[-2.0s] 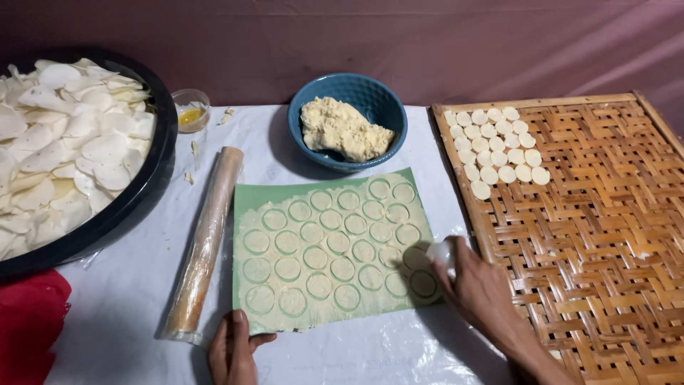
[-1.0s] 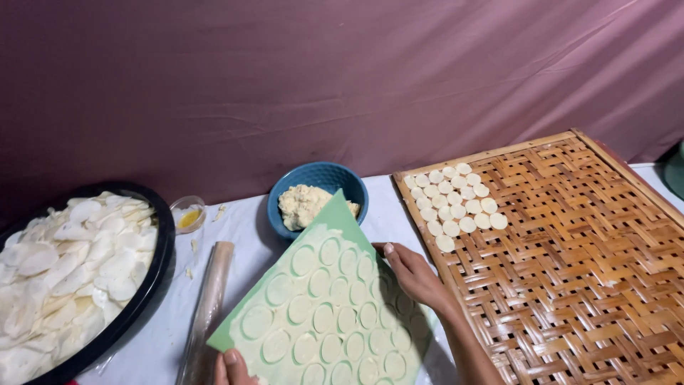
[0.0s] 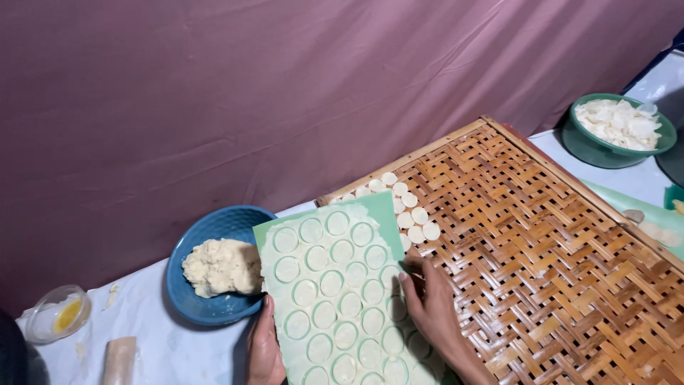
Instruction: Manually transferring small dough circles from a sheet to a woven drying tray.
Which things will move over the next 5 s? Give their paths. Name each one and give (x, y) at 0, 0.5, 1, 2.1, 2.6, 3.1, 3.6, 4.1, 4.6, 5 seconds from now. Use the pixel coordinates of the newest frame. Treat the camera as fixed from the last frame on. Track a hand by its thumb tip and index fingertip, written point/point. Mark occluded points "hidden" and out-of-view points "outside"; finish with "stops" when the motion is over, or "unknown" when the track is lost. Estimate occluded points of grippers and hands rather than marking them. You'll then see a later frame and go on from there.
green plastic sheet with rolled dough: (340, 305) (334, 303) (337, 318) (346, 373) (355, 361) (353, 372) (359, 384) (361, 382) (359, 377) (355, 365)
small dough circle: (390, 277) (390, 277) (383, 275) (405, 253) (411, 233) (406, 239) (412, 247) stops
small dough circle: (375, 257) (375, 257) (375, 257) (375, 257) (375, 257) (375, 257) (375, 257) (367, 307) (367, 325) (370, 313)
left hand: (267, 302)/(284, 285) (263, 316)/(279, 297) (247, 318)/(264, 297) (223, 370)/(245, 349) (229, 357)/(239, 334) (226, 371)/(234, 346) (234, 378)/(253, 352) (241, 371)/(247, 354) (245, 363)/(251, 343) (243, 364)/(253, 348)
right hand: (403, 275)/(405, 260) (393, 280)/(402, 267) (386, 279)/(392, 274) (406, 248)/(404, 245) (415, 232)/(413, 227) (407, 246)/(408, 240) (377, 317)/(365, 304) (370, 318)/(374, 312) (378, 330)/(379, 323) (376, 313)/(366, 302)

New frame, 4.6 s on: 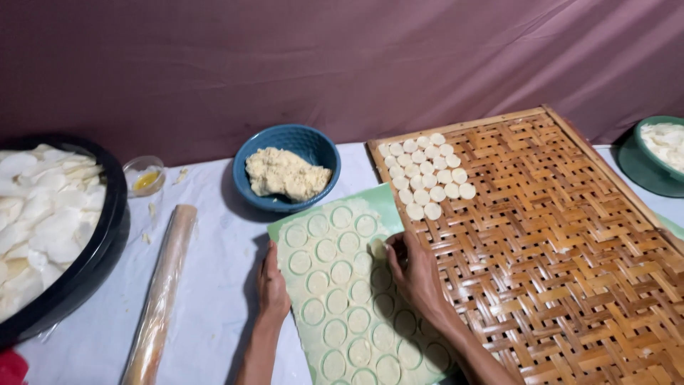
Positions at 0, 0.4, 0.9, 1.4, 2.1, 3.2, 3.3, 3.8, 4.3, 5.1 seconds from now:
green plastic sheet with rolled dough: (358, 294) (357, 284) (353, 285) (365, 287) (353, 285) (364, 286) (362, 287) (366, 278) (348, 281) (350, 297)
small dough circle: (378, 248) (381, 232) (381, 222) (378, 226) (416, 234) (442, 185) (442, 188) (457, 179) (458, 171) (449, 177)
left hand: (271, 251)/(276, 242) (268, 252)/(276, 248) (268, 253)/(277, 251) (287, 261)/(286, 248) (265, 240)/(275, 238) (277, 241)/(284, 248) (277, 238)/(285, 247) (279, 239)/(284, 242) (267, 240)/(269, 238) (275, 254)/(273, 243)
right hand: (388, 249)/(390, 245) (389, 235)/(383, 226) (392, 226)/(388, 221) (389, 229)/(389, 220) (426, 232)/(425, 225) (448, 187)/(449, 188) (450, 188)/(453, 186) (458, 182)/(457, 188) (460, 184)/(465, 177) (451, 192)/(455, 188)

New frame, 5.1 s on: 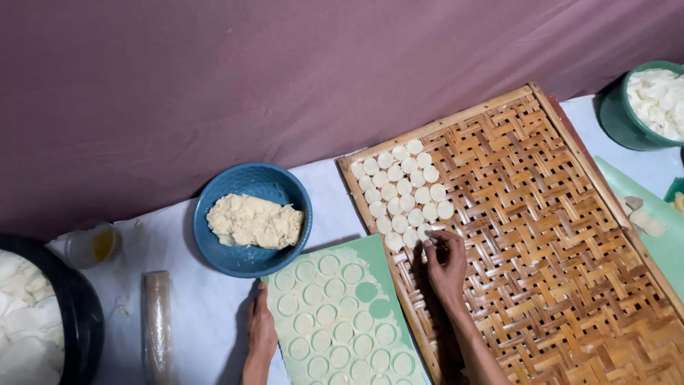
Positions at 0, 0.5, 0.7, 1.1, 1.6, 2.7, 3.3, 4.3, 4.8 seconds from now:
green plastic sheet with rolled dough: (342, 326) (341, 323) (339, 330) (337, 320) (329, 309) (323, 303) (318, 299) stops
small dough circle: (386, 334) (386, 334) (386, 334) (386, 334) (386, 334) (386, 334) (386, 334) (368, 288) (369, 288)
left hand: (268, 300)/(265, 285) (257, 288)/(266, 285) (259, 296)/(269, 292) (254, 286)/(265, 281) (266, 325)/(267, 315) (265, 332)/(274, 301) (259, 326)/(276, 304) (260, 323)/(275, 302) (262, 321)/(276, 303)
right hand: (427, 243)/(431, 234) (414, 297)/(414, 282) (403, 305)/(408, 286) (386, 275)/(384, 260) (367, 246)/(367, 234) (369, 301)/(372, 288) (369, 299)/(378, 295) (372, 293)/(374, 282) (371, 299)/(376, 293)

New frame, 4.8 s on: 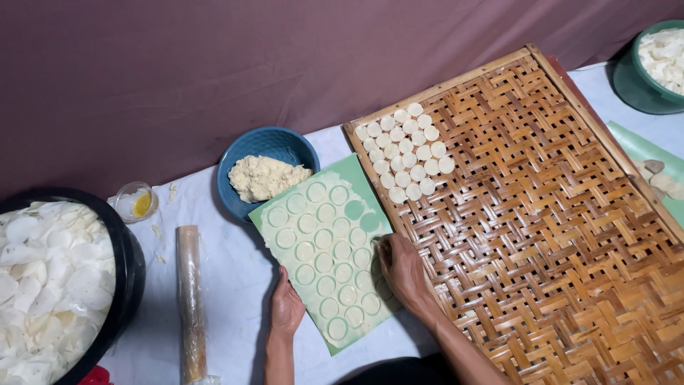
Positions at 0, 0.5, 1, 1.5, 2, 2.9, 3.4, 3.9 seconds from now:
green plastic sheet with rolled dough: (338, 252) (332, 252) (328, 244) (329, 243) (321, 242) (328, 245) stops
small dough circle: (379, 243) (427, 194) (440, 183) (445, 184) stops
small dough circle: (394, 271) (394, 271) (394, 271) (394, 271) (387, 249) (411, 211) stops
left hand: (283, 271)/(296, 257) (281, 269)/(296, 255) (276, 262)/(289, 251) (274, 262)/(286, 250) (267, 263)/(279, 250) (277, 260)/(289, 249) stops
right hand: (380, 248)/(384, 243) (428, 196)/(427, 188) (439, 182)/(444, 177) (393, 264)/(396, 253) (387, 253)/(392, 247) (409, 214)/(406, 208) (407, 221)/(412, 207) (360, 257)/(362, 241)

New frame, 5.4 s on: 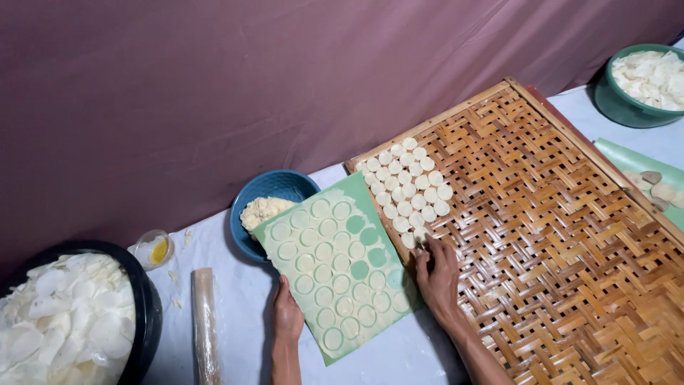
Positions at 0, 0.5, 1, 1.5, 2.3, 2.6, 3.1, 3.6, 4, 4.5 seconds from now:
green plastic sheet with rolled dough: (338, 265) (347, 263) (348, 266) (352, 280) (334, 275) (343, 255) (356, 269) (333, 252) (332, 251) (335, 264)
small dough circle: (356, 250) (356, 250) (370, 250) (429, 235) (434, 223) stops
small dough circle: (401, 302) (401, 302) (401, 302) (401, 302) (401, 302) (401, 302) (401, 302) (401, 302) (429, 253) (443, 222)
left hand: (282, 278)/(296, 264) (288, 277)/(300, 264) (290, 274)/(304, 262) (303, 306)/(319, 295) (280, 303)/(299, 290) (274, 289)/(306, 272) (322, 320)/(330, 285) (324, 323)/(326, 291) (329, 328)/(332, 304) (331, 329)/(333, 303)
right hand: (420, 253)/(424, 238) (363, 260)/(366, 245) (377, 255)/(377, 251) (425, 239)/(426, 235) (417, 256)/(420, 245) (425, 258)/(418, 277) (447, 246)/(425, 249) (429, 263)/(428, 254) (418, 266)/(423, 264) (441, 230)/(443, 222)

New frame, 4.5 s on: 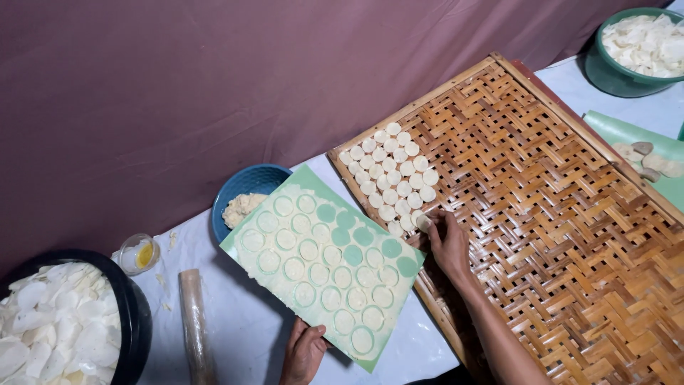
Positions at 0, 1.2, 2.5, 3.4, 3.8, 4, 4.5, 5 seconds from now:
green plastic sheet with rolled dough: (324, 265) (322, 261) (327, 280) (317, 269) (328, 259) (334, 264) (340, 257) (336, 250)
small dough circle: (424, 222) (433, 211) (433, 211) (433, 211) (433, 211) (433, 211) (433, 211) hidden
small dough circle: (374, 258) (374, 252) (403, 248) hidden hidden hidden hidden hidden
small dough circle: (367, 277) (367, 277) (367, 277) (367, 277) (367, 277) (389, 276) (387, 246) (433, 135)
left hand: (321, 332)/(323, 305) (325, 330)/(326, 301) (319, 350)/(321, 319) (318, 346)/(319, 314) (332, 339)/(333, 321) (337, 341)/(338, 317) (339, 329)/(340, 303) (340, 316)/(337, 292)
right hand: (429, 225)/(431, 217) (379, 262)/(373, 247) (405, 247)/(404, 240) (391, 279)/(384, 271) (380, 284)/(385, 275) (384, 282)/(388, 281) (393, 275)/(391, 268) (429, 167)/(428, 164)

